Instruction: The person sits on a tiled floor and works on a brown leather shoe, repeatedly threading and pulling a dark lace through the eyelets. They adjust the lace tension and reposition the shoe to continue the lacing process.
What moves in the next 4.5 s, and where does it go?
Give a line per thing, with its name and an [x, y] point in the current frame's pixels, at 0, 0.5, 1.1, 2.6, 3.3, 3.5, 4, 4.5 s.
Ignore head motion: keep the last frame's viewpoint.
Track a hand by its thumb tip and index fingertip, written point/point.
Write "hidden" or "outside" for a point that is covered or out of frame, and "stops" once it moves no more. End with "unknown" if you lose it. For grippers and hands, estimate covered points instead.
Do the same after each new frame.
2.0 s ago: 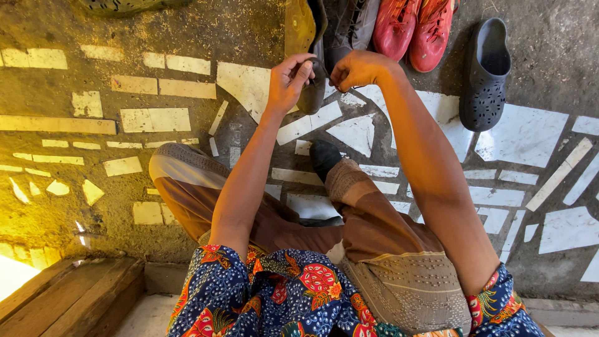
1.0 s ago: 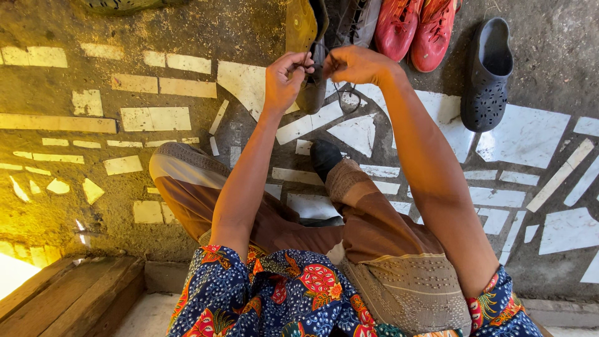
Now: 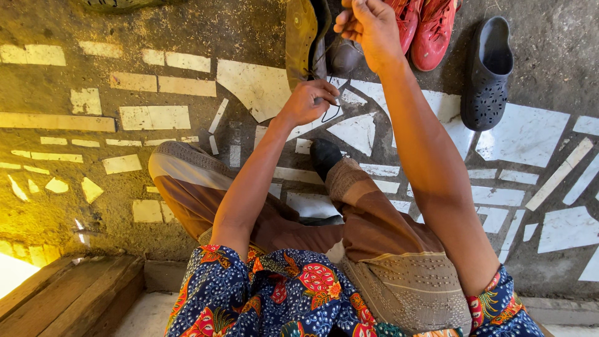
dark shoelace: [323, 58] [326, 90] [321, 81] [327, 96] [325, 100] [325, 101] [328, 107] [320, 89]
left hand: [323, 103]/[333, 102] [324, 65]/[320, 56] [300, 71]/[308, 63] [305, 64]/[298, 59] [300, 66]/[296, 59] [300, 66]/[296, 59] [301, 65]/[299, 58] [283, 48]/[285, 48]
right hand: [358, 3]/[345, 10] [338, 11]/[324, 13] [333, 18]/[326, 25] [316, 63]/[319, 60] [308, 63]/[312, 60] [307, 65]/[311, 61] [308, 64]/[310, 60] [311, 50]/[309, 41]

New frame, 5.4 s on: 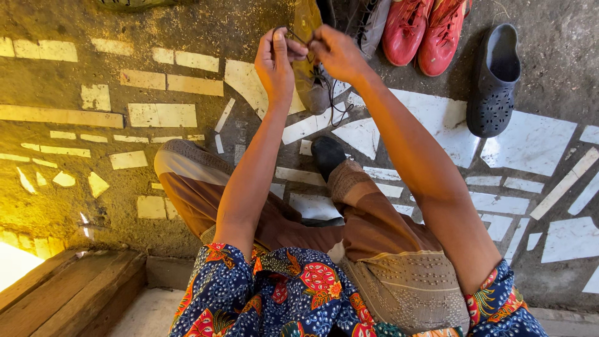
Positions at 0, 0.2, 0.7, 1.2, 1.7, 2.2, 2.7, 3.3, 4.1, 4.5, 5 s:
brown leather shoe: [310, 66] [310, 66] [310, 66] [310, 66] [310, 66] [311, 52] [312, 55] [312, 51] [309, 43] [310, 46] [311, 49]
dark shoelace: [326, 86] [326, 86] [325, 85] [314, 74] [314, 75] [303, 43] [307, 43] [278, 35] [272, 36] [273, 37] [272, 41]
left hand: [279, 37]/[288, 30] [277, 38]/[283, 30] [298, 49]/[302, 60] [265, 47]/[270, 55] [277, 66]/[265, 45] [294, 54]/[293, 46] [302, 55]/[301, 40] [310, 58]/[307, 41] [318, 68]/[314, 52] [306, 66]/[304, 58] [315, 70]/[312, 66]
right hand: [312, 42]/[314, 41] [309, 43]/[310, 43] [316, 20]/[314, 23] [318, 62]/[327, 58] [326, 74]/[327, 72] [322, 26]/[323, 27] [321, 37]/[319, 34] [319, 45]/[317, 42] [319, 56]/[325, 51] [322, 57]/[332, 54] [323, 57]/[332, 51]

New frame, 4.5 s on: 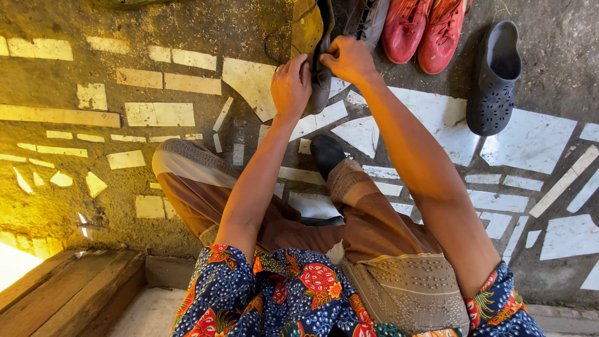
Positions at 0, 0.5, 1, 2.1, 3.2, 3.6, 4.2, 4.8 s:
dark shoelace: [271, 36] [270, 40] [277, 42] [277, 44] [278, 40] [278, 37] [316, 76] [328, 60]
left hand: [305, 65]/[303, 57] [315, 68]/[312, 64] [321, 66]/[319, 62] [320, 65]/[321, 61] [314, 68]/[318, 60] [318, 73]/[315, 55] [323, 78]/[296, 47] [314, 72]/[302, 60]
right hand: [321, 55]/[332, 52] [322, 55]/[332, 49] [334, 53]/[335, 47] [333, 53]/[334, 49] [328, 64]/[331, 59] [342, 46]/[340, 50] [328, 67]/[334, 70] [358, 14]/[360, 24]

